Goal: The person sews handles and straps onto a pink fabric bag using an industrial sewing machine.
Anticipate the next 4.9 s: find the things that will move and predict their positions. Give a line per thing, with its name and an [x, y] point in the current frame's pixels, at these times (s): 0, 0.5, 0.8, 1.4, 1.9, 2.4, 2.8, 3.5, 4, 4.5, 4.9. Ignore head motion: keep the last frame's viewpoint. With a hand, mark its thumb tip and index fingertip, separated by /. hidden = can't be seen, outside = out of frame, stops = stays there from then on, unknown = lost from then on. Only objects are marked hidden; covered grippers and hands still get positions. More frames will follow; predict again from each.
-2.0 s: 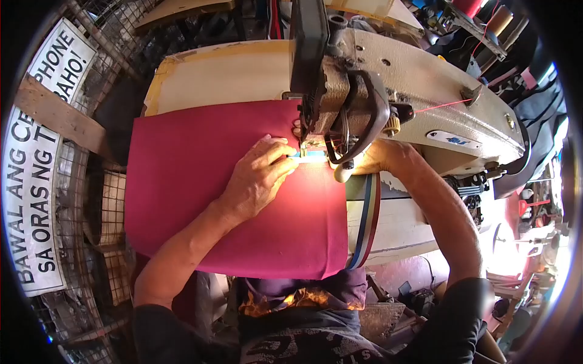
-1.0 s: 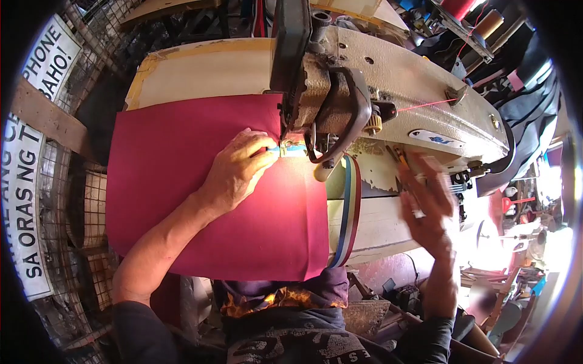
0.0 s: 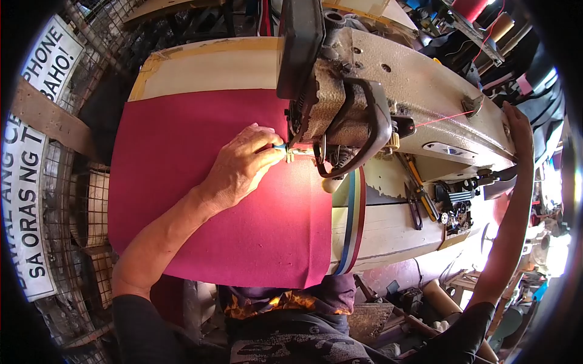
pink fabric bag panel: [221, 185] [219, 185] [223, 182] [222, 183] [218, 189] [239, 219] [320, 218] [317, 206] stops
red, white and blue striped strap: [355, 218] [353, 220] [354, 221] [351, 220] [351, 225] [360, 238] [283, 147] [281, 146] [282, 146] [282, 146] [282, 140]
black sewing machine handwheel: [516, 147] [518, 152] [520, 156] [517, 150] [519, 159] stops
left hand: [274, 163]/[279, 155] [272, 160]/[280, 154] [273, 160]/[281, 154] [270, 160]/[283, 151] [270, 158]/[283, 151] [280, 165]/[284, 152] [281, 192]/[283, 164] [275, 201]/[279, 175] [260, 181]/[271, 162] [259, 184]/[276, 170] [268, 189]/[279, 169]
right hand: [506, 103]/[503, 106] [515, 142]/[516, 129] [518, 172]/[523, 159] [522, 145]/[518, 139] [456, 242]/[449, 235] [296, 316]/[312, 271] [411, 181]/[431, 147] [294, 201]/[294, 173] stops

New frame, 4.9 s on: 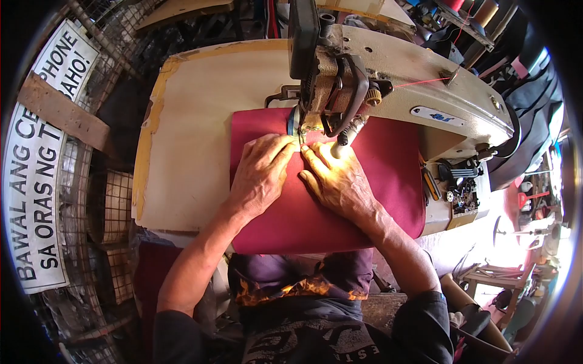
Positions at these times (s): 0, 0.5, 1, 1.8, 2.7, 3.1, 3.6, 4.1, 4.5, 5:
pink fabric bag panel: [326, 182] [326, 184] [322, 175] [317, 176] [327, 181] [333, 190] [339, 153] stops
red, white and blue striped strap: [294, 122] [294, 123] [292, 111] [293, 108] [293, 110] [294, 110] [263, 144] [262, 139] [294, 148] [299, 146]
left hand: [284, 165]/[293, 147] [291, 170]/[297, 147] [290, 155]/[295, 133] [288, 154]/[294, 133] [287, 153]/[295, 132] [290, 156]/[296, 136] [315, 173]/[294, 149] [301, 178]/[294, 149] [292, 165]/[291, 144] [288, 168]/[297, 145]
right hand: [305, 177]/[306, 149] [355, 190]/[356, 165] [506, 85]/[506, 79] [525, 125]/[522, 120] [462, 232]/[456, 225] [379, 256]/[389, 241] [349, 98]/[349, 82] [317, 174]/[309, 152] stops

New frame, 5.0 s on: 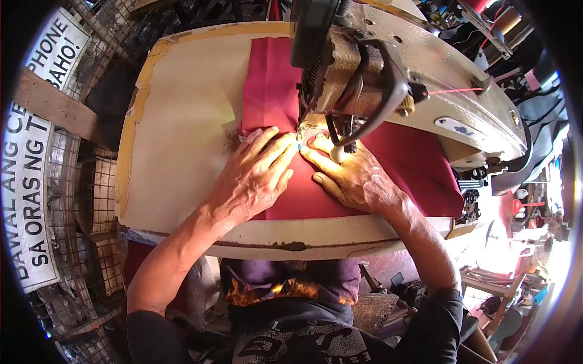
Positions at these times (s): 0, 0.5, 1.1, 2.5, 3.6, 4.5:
pink fabric bag panel: [342, 155] [343, 145] [338, 143] [313, 128] [257, 121] [244, 123]
red, white and blue striped strap: [297, 146] [241, 119] [238, 116] [267, 133] [286, 173] [295, 296]
left hand: [283, 169]/[294, 144] [284, 156]/[294, 132] [291, 162]/[290, 121] [289, 82]/[279, 56] [268, 205]/[250, 175] [286, 296]/[291, 274]
right hand: [316, 175]/[306, 149] [483, 178]/[490, 150] [519, 166]/[519, 160] [415, 162]/[413, 136] [312, 201]/[316, 179] [305, 188]/[314, 179]

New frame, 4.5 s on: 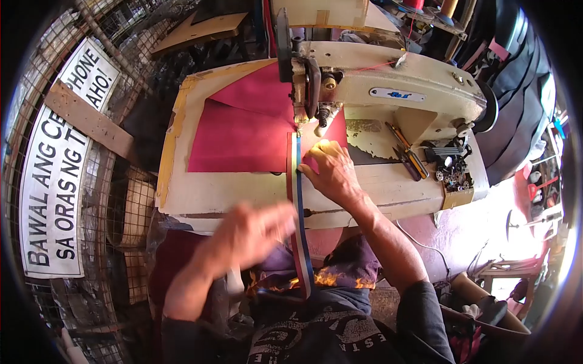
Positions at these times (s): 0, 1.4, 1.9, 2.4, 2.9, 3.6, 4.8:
pink fabric bag panel: [260, 125] [261, 116] [259, 116] [257, 114] [255, 160] [259, 164] [260, 160]
red, white and blue striped strap: [299, 227] [294, 181] [295, 182] [296, 180] [326, 180] [342, 183] [347, 193]
black sewing machine handwheel: [487, 107] [487, 107] [503, 109] [495, 102] [486, 102] stops
left hand: [292, 226]/[295, 210] [288, 155]/[291, 139] [292, 148]/[293, 122] [293, 144]/[293, 118] [292, 161]/[283, 135] [293, 160]/[290, 136] [295, 160]/[292, 132]
right hand: [305, 166]/[311, 159] [381, 139]/[377, 123] [484, 73]/[486, 73] [491, 125]/[501, 118] [480, 142]/[489, 136] [436, 160]/[448, 147] [315, 154]/[308, 136]

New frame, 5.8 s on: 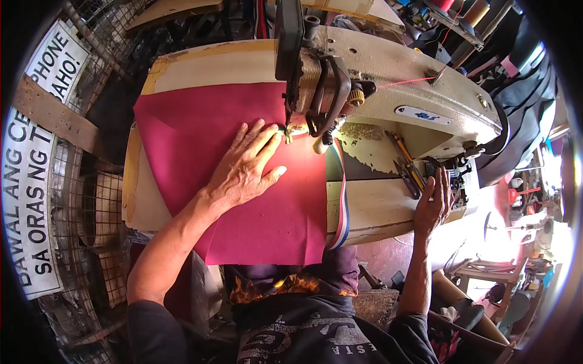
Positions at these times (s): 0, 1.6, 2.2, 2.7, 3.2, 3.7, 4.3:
pink fabric bag panel: hidden [238, 166] [242, 137] [244, 140] [244, 140] [243, 137] [223, 138]
red, white and blue striped strap: hidden [337, 198] [335, 200] [336, 200] [336, 200] [336, 201] [331, 174]
right hand: [432, 180]/[440, 169] [499, 125]/[502, 113] [500, 124]/[502, 115] [504, 135]/[500, 137] [498, 146]/[492, 146] [397, 194]/[409, 174] [309, 222]/[313, 201]

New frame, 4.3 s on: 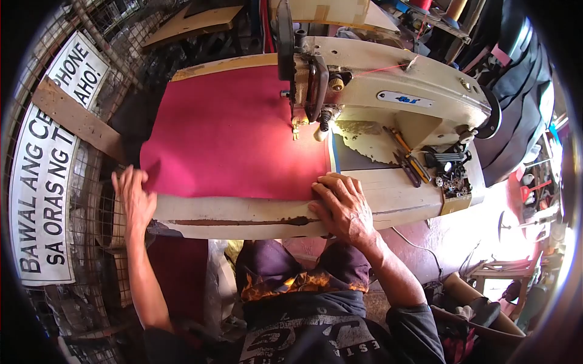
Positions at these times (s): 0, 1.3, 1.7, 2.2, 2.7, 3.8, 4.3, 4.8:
red, white and blue striped strap: [333, 164] [337, 188] [341, 187] [365, 168] [382, 163] [393, 164] [394, 165] [394, 169]
left hand: [145, 188]/[145, 173] [214, 220]/[212, 203] [332, 249]/[329, 235] [290, 200]/[285, 191] [293, 179]/[305, 171] [282, 171]/[291, 159] [279, 176]/[294, 161] [280, 178]/[296, 164]
right hand: [315, 206]/[317, 185] [342, 232]/[334, 215] [354, 240]/[349, 226] [382, 176]/[385, 163] [329, 192]/[327, 178] [319, 177]/[306, 157] [323, 177]/[310, 156] [323, 177]/[313, 159]

